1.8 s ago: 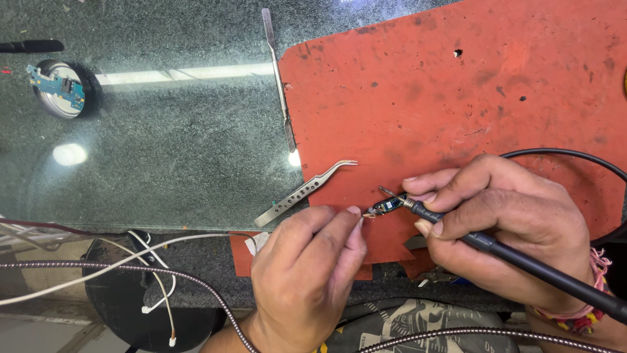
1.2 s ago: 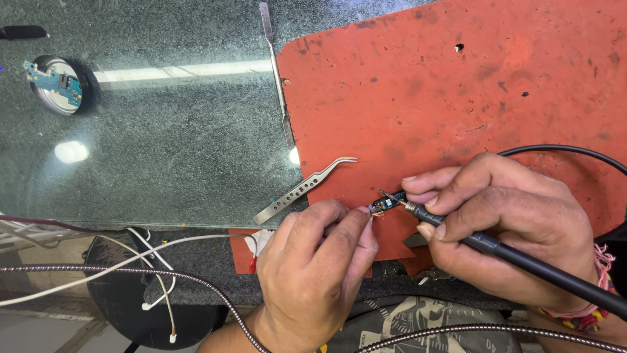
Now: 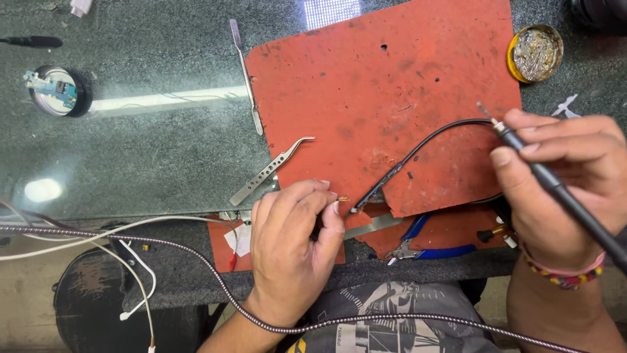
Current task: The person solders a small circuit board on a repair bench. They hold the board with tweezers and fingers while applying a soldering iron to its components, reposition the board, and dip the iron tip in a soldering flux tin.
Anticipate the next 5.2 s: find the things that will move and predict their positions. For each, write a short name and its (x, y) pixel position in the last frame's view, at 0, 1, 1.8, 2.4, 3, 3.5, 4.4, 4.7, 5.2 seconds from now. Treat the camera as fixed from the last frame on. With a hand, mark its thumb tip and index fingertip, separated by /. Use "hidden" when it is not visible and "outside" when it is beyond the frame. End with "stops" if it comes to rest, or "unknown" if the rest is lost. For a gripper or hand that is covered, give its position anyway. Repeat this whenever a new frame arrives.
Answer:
black soldering iron: (556, 190) (592, 126) (535, 120) (585, 115) (534, 109) (529, 113) (522, 120) (522, 120) (522, 114)
round yellow flux tin: (535, 54) (535, 54) (500, 49) (429, 71) stops
small piece with thin wire ends: (340, 199) (360, 166) (359, 166) (358, 162) (359, 161) (360, 162) (400, 144) stops
left hand: (335, 208)/(330, 197) (355, 179)/(349, 164) (352, 180)/(347, 162) (352, 176)/(346, 160) (353, 175)/(346, 160) (354, 175)/(347, 161) (391, 154)/(387, 140) stops
right hand: (500, 153)/(532, 156) (539, 107)/(563, 107) (478, 76)/(496, 73) (528, 76)/(509, 67) (481, 96)/(492, 86) (471, 106)/(483, 96) (476, 123)/(478, 111) stops

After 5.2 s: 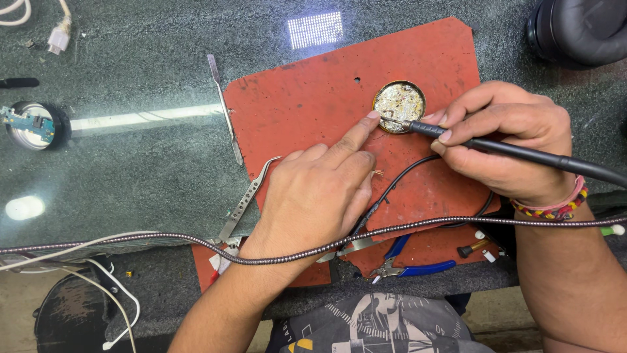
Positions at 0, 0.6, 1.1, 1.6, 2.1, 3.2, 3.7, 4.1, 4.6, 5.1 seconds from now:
black soldering iron: (488, 145) (487, 146) (486, 147) (495, 173) (463, 204) (461, 209) (461, 209) (462, 209) (461, 210) (499, 163)
small piece with thin wire ends: (376, 173) (376, 172) (377, 172) (343, 194) (347, 189) stops
left hand: (366, 179)/(364, 166) (368, 177)/(364, 166) (367, 180)/(364, 166) (335, 206)/(331, 190) (334, 210)/(335, 186) (341, 208)/(339, 188) (342, 209)/(340, 190) (342, 212)/(340, 190) (340, 212)/(339, 188) (336, 209)/(336, 188)
right hand: (445, 148)/(449, 138) (445, 149)/(448, 138) (445, 150)/(449, 138) (452, 172)/(463, 163) (435, 214)/(433, 205) (429, 220)/(423, 208) (430, 221)/(423, 207) (429, 222)/(422, 208) (428, 224)/(422, 210) (452, 153)/(472, 147)

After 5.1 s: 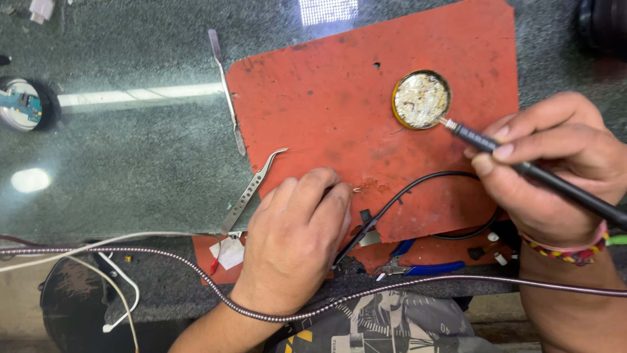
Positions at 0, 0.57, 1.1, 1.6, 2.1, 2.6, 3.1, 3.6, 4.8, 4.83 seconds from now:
black soldering iron: (534, 172) (545, 171) (523, 168) (524, 166) (518, 158) (514, 147) (506, 147) (506, 146) (505, 152) (505, 152)
small piece with thin wire ends: (357, 190) (397, 169) stops
left hand: (344, 211)/(345, 189) (385, 184)/(385, 163) (385, 184)/(389, 160) (383, 183)/(385, 158) (385, 187)/(387, 160) stops
right hand: (479, 157)/(504, 152) (485, 139)/(508, 142) (474, 154)/(493, 147) (473, 153)/(494, 150) (469, 147)/(490, 140) (469, 135)/(484, 126) (459, 134)/(475, 121) (458, 133)/(475, 119) (460, 142)/(470, 127) (460, 143)/(469, 128)

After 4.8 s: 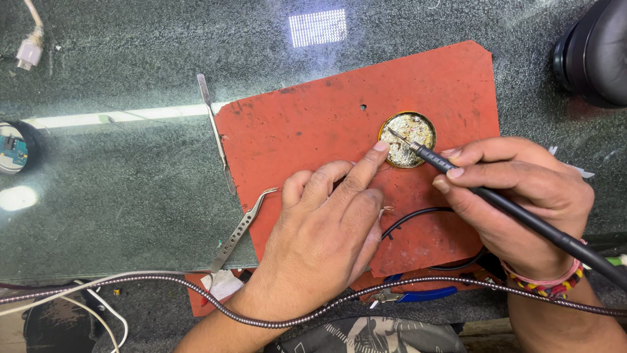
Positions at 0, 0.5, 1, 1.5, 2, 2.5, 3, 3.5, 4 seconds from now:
black soldering iron: (490, 195) (492, 196) (489, 197) (493, 198) (494, 197) (522, 213) (481, 255) (475, 254) (475, 256)
small piece with thin wire ends: (387, 208) (387, 208) (386, 209) (386, 209) (385, 210) (380, 221) (349, 221) stops
left hand: (374, 227)/(377, 206) (373, 227)/(377, 206) (373, 227)/(374, 208) (374, 227)/(375, 205) (372, 226)/(375, 206) (369, 233)/(366, 218) (340, 248)/(338, 215) stops
right hand: (446, 183)/(455, 171) (449, 184)/(458, 172) (446, 187)/(454, 173) (448, 188)/(458, 174) (445, 187)/(457, 173) (470, 201)/(489, 193) (436, 257)/(438, 244) (426, 257)/(429, 243) (427, 258)/(427, 244)

